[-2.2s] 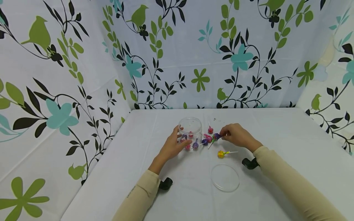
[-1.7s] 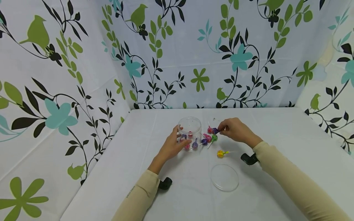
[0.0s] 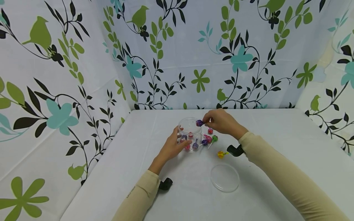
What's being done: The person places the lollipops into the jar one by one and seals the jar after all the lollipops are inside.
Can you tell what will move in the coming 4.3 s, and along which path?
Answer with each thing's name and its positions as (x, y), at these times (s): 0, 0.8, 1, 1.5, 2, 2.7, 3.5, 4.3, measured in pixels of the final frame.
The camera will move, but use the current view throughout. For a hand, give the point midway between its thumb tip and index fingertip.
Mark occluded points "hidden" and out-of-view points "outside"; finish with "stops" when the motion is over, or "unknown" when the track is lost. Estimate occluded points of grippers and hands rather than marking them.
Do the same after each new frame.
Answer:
yellow lollipop: (221, 154) (221, 154) (221, 154) (221, 154) (221, 154) (222, 154) (222, 148) (216, 136)
right hand: (201, 124) (204, 121) (208, 123) (219, 138) (223, 150) (224, 155) (223, 150) (218, 138)

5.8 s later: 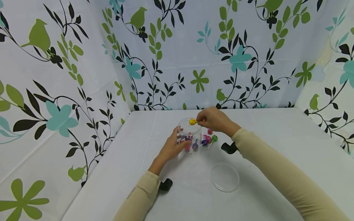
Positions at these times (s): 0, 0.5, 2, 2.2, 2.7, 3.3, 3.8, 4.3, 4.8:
yellow lollipop: (192, 122) (188, 140) hidden hidden hidden hidden hidden hidden hidden
green lollipop: (215, 139) (215, 139) (213, 138) (216, 139) (218, 137) (218, 135) (215, 131) (210, 122) (202, 120)
right hand: (195, 123) (196, 120) (209, 141) (210, 142) (217, 140) (220, 136) (217, 133) (213, 124) (204, 121)

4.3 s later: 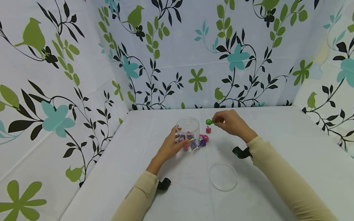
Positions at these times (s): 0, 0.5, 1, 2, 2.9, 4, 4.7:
green lollipop: (209, 122) (200, 119) (192, 121) (188, 136) hidden hidden hidden
red lollipop: (209, 130) (209, 130) (209, 130) (209, 130) (210, 131) (211, 129) (205, 120)
right hand: (211, 124) (202, 120) (195, 122) (197, 119) (208, 130) (212, 131) (206, 122)

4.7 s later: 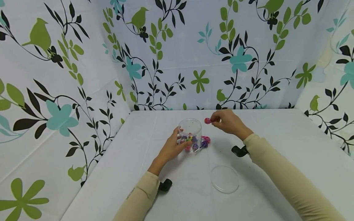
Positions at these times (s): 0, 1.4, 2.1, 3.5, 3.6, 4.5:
pink lollipop: (207, 140) (207, 140) (207, 140) (212, 137) (212, 136) (209, 121)
right hand: (209, 123) (194, 119) (204, 137) (213, 139) (213, 137) (209, 123)

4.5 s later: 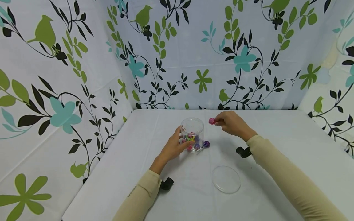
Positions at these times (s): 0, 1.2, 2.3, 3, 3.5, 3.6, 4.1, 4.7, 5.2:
pink lollipop: (212, 121) (197, 118) (195, 140) (195, 140) (195, 140) (195, 140) (195, 140) (195, 140) hidden
purple lollipop: (206, 144) (206, 144) (206, 144) (207, 143) (210, 141) (212, 139) (218, 130) (211, 123) (204, 121)
right hand: (212, 123) (198, 121) (200, 125) (203, 143) (206, 141) (209, 139) (214, 130) (208, 123) (200, 122)

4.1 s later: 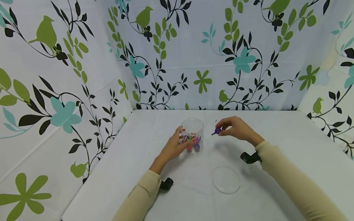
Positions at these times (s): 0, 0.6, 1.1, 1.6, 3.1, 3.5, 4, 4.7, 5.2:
clear plastic jar: (192, 135) (192, 135) (193, 136) (194, 136) (194, 137) (194, 137) (202, 144) (208, 151) (209, 154)
clear round jar lid: (226, 180) (226, 180) (226, 180) (226, 180) (225, 179) (225, 160) (213, 136) (209, 141) (211, 145)
purple lollipop: (217, 131) (210, 123) (204, 122) (200, 126) hidden hidden hidden hidden hidden
left hand: (185, 133) (185, 133) (186, 134) (187, 134) (187, 134) (188, 135) (195, 141) (202, 148) (203, 149)
right hand: (214, 131) (208, 124) (200, 123) (197, 126) (216, 178) (219, 158) (208, 138) (203, 145) (206, 147)

